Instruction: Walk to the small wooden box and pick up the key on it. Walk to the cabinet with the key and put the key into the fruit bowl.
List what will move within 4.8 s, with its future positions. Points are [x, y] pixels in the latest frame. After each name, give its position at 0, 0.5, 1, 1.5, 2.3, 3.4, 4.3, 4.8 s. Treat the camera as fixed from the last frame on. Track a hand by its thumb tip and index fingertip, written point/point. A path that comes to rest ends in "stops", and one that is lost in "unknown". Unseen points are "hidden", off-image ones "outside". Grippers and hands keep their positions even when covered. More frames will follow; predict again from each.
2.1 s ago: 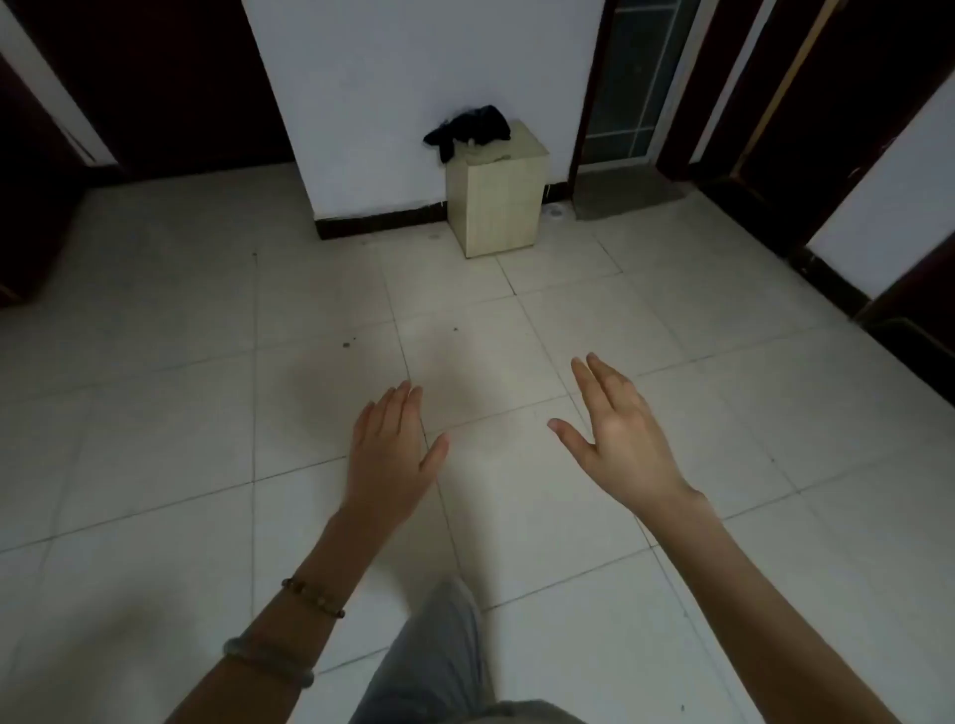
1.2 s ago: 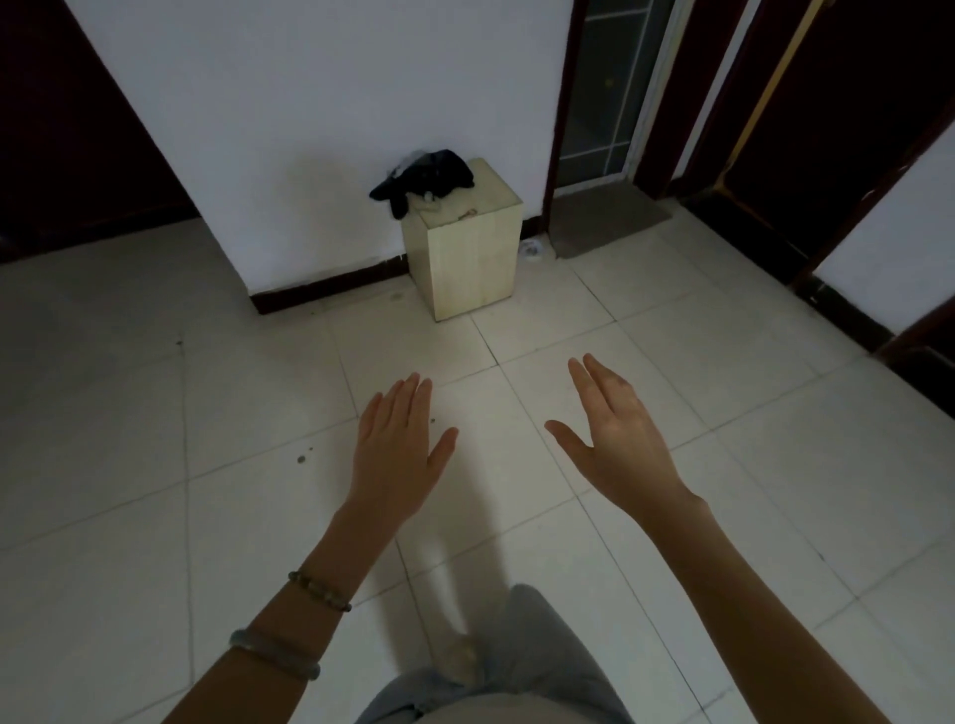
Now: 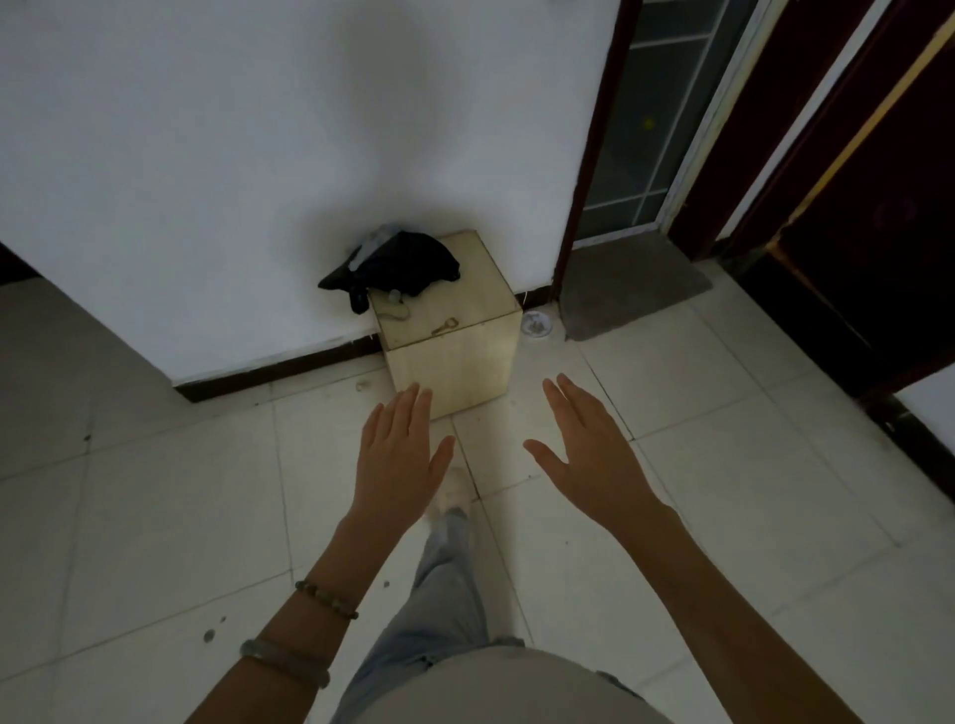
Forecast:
long brass key: [445, 325] [445, 325] [445, 325] [445, 325] [444, 327] [381, 189] [253, 258] outside
left hand: [448, 436]/[422, 394] [434, 275]/[415, 245] [428, 246]/[403, 226] [435, 297]/[413, 281] [439, 350]/[424, 333] [364, 235]/[321, 227] [252, 328]/[193, 354] outside
right hand: [527, 437]/[547, 378] [482, 256]/[494, 216] [478, 238]/[476, 214] [474, 273]/[470, 263] [453, 328]/[452, 320] [385, 184]/[382, 178] [239, 240]/[232, 241] outside

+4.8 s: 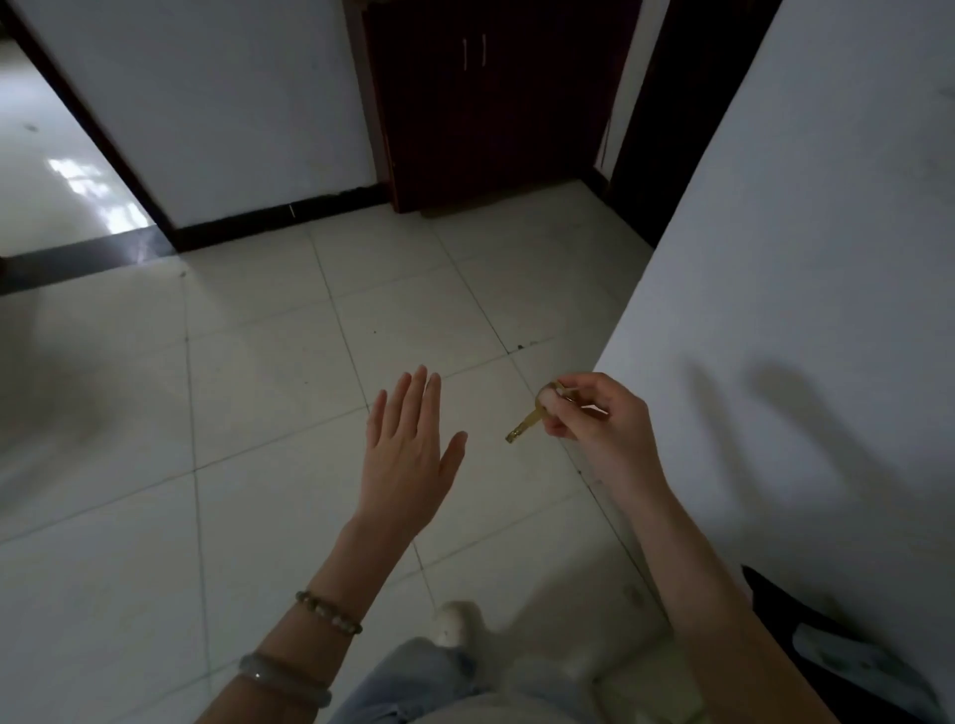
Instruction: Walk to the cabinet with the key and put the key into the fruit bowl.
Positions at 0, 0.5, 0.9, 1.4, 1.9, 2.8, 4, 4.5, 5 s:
long brass key: [531, 418] [494, 241] [519, 117] [522, 59] outside outside outside outside outside
left hand: [460, 433]/[429, 380] [444, 249]/[421, 218] [481, 132]/[464, 108] [489, 71]/[477, 56] [500, 14]/[495, 6] outside outside outside outside
right hand: [547, 395]/[553, 387] [502, 220]/[502, 212] [527, 100]/[525, 89] [529, 47]/[529, 37] outside outside outside outside outside

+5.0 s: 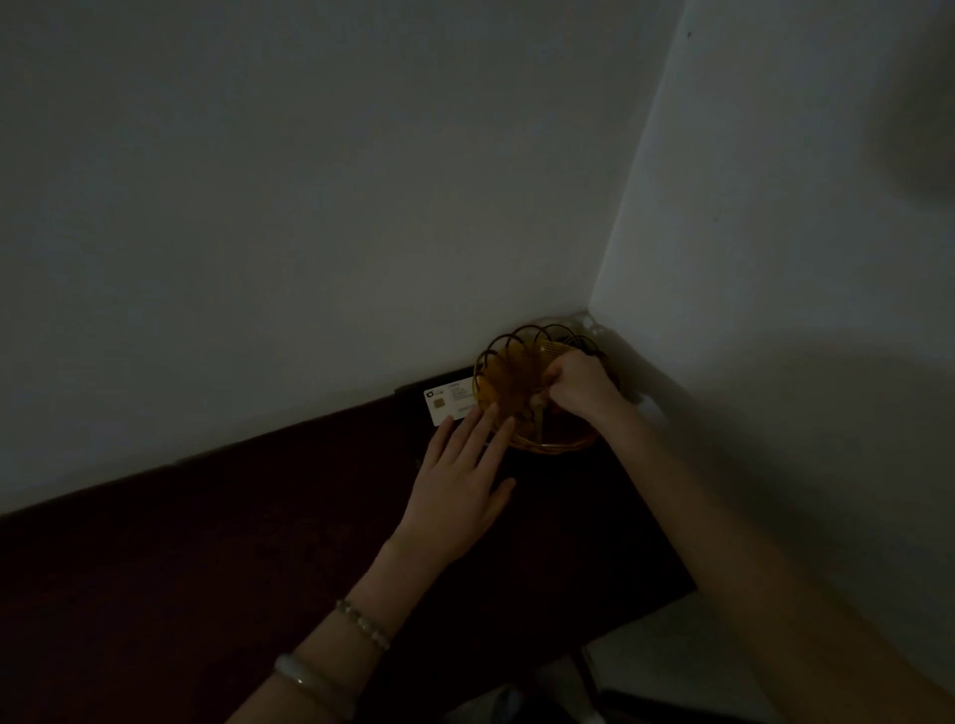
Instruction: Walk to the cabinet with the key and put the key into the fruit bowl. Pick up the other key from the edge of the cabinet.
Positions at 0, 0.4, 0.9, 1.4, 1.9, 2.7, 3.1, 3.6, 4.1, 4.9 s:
left hand: [509, 479]/[505, 419] [508, 474]/[506, 409] [435, 550]/[418, 468] outside/[303, 655] outside unknown
right hand: [543, 397]/[541, 387] [544, 400]/[548, 371] [501, 556]/[517, 481] outside/[406, 660] outside unknown

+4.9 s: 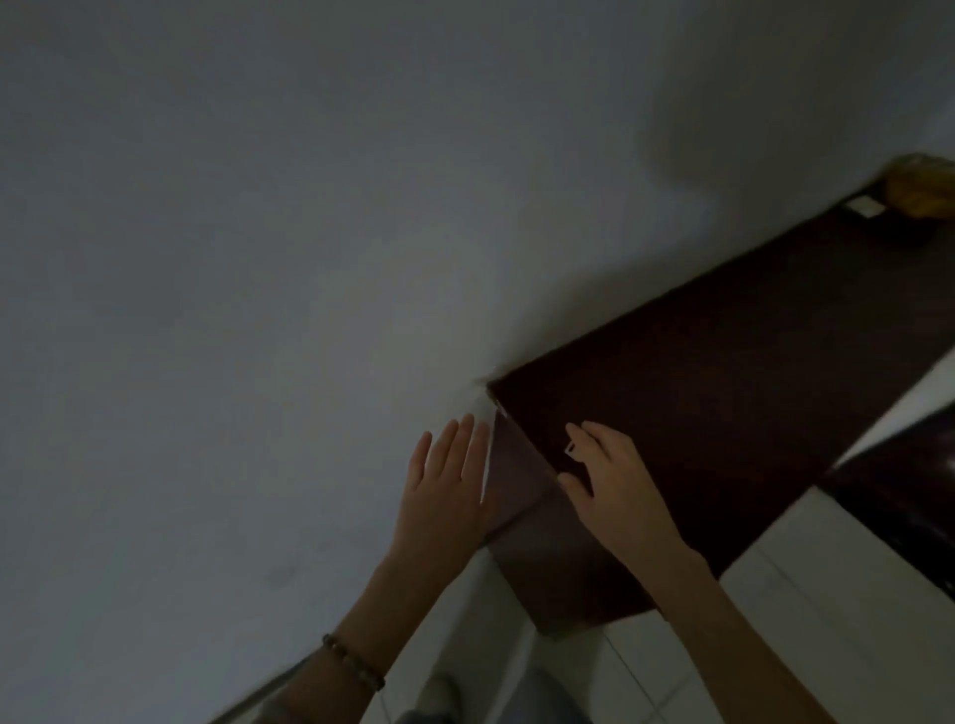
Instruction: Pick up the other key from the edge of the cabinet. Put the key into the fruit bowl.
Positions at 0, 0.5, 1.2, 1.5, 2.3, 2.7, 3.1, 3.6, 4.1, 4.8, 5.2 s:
small silver key: [571, 449] [575, 448] [578, 444] [618, 456] outside outside outside outside outside outside outside
left hand: [492, 500]/[476, 434] [546, 499]/[549, 440] [545, 507]/[553, 438] [552, 512]/[564, 446] outside outside outside outside outside outside outside
right hand: [560, 471]/[569, 422] [575, 457]/[589, 429] [582, 446]/[580, 441] [622, 455]/[623, 449] outside outside outside outside outside outside outside

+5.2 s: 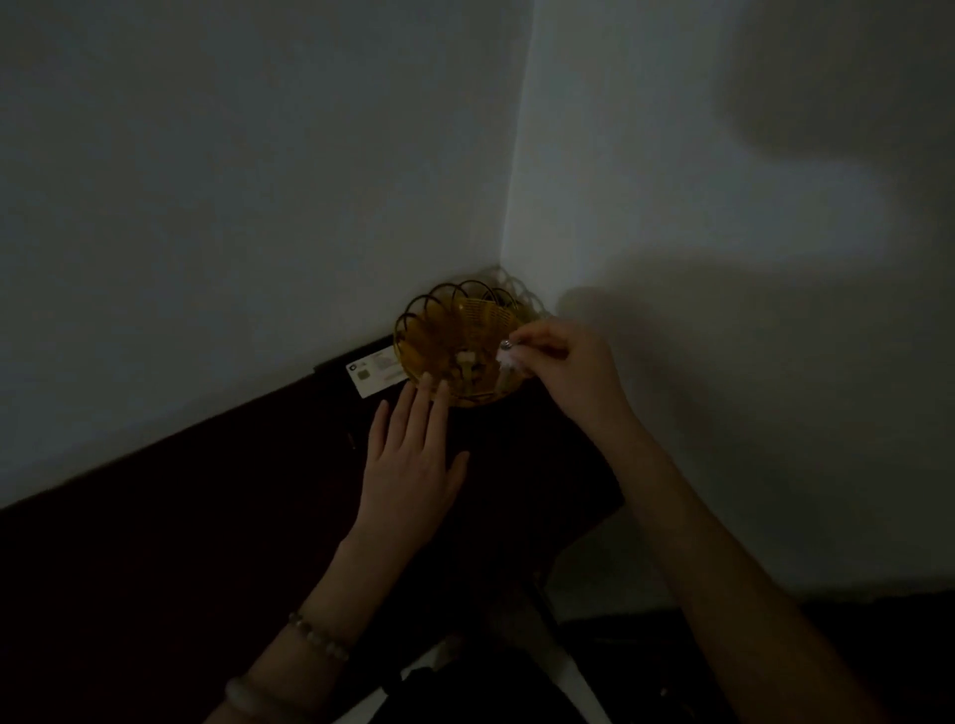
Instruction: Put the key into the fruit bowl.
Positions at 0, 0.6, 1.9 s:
small silver key: [506, 363] [462, 357] [456, 509]
left hand: [462, 456]/[437, 389] [443, 437]/[413, 376] [481, 647]/[451, 561]
right hand: [511, 351]/[507, 341] [469, 339]/[462, 338] [553, 638]/[572, 548]

